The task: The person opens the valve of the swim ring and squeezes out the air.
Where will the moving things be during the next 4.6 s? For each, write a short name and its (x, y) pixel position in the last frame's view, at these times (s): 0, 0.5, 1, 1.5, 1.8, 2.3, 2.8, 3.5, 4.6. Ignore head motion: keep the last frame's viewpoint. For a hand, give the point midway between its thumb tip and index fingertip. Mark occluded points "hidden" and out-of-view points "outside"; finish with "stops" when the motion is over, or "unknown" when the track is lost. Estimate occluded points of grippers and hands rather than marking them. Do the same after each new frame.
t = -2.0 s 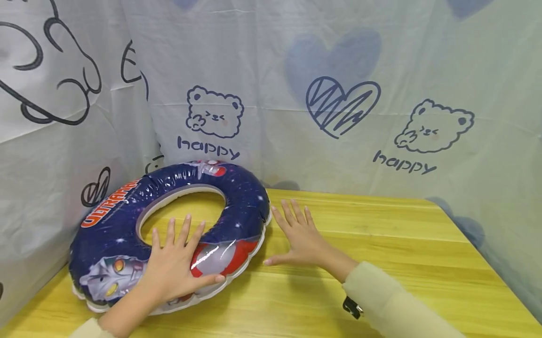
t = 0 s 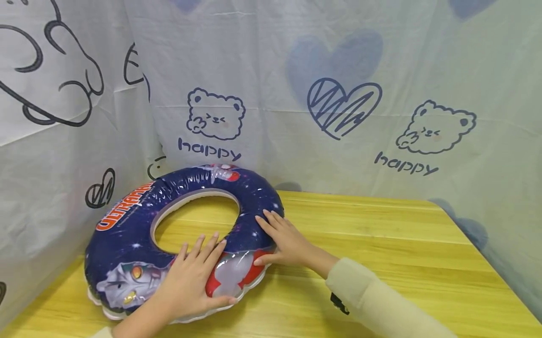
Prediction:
navy and white inflatable swim ring: (185, 239) (191, 239) (205, 241) (225, 245) (239, 248) (262, 249) (281, 250) (303, 254) (324, 252)
left hand: (233, 263) (237, 268) (247, 279) (256, 285) (257, 285) (255, 278) (245, 260) (243, 242) (264, 244)
right hand: (255, 235) (263, 235) (279, 236) (299, 241) (311, 241) (333, 238) (350, 234) (368, 230) (375, 233)

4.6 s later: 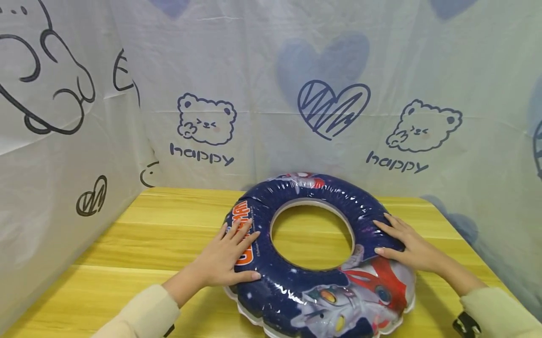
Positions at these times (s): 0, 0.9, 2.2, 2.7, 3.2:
navy and white inflatable swim ring: (318, 253) (320, 253) (322, 243) (341, 228) hidden
right hand: (368, 232) (399, 233) (390, 215) (403, 176) unknown

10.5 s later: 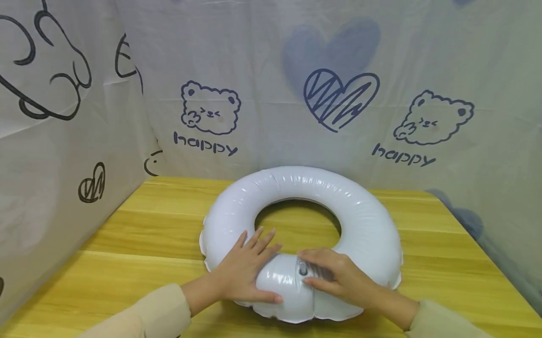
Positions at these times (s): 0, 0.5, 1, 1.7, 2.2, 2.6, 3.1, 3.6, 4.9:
right hand: (298, 263) (296, 264) (297, 262) (301, 249) (312, 259) (313, 263) stops

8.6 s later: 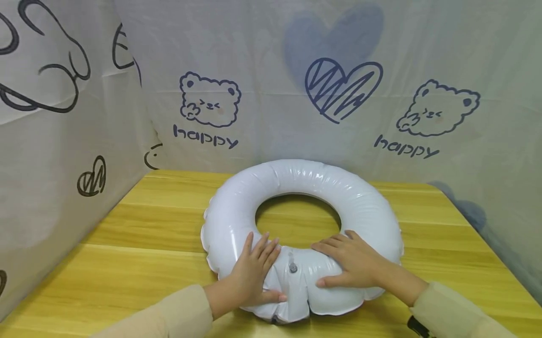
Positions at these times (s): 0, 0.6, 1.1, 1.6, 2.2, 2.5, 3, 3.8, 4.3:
right hand: (310, 259) (309, 259) (308, 258) (307, 258) (310, 258) (312, 259) (311, 260) (299, 258) (296, 262)

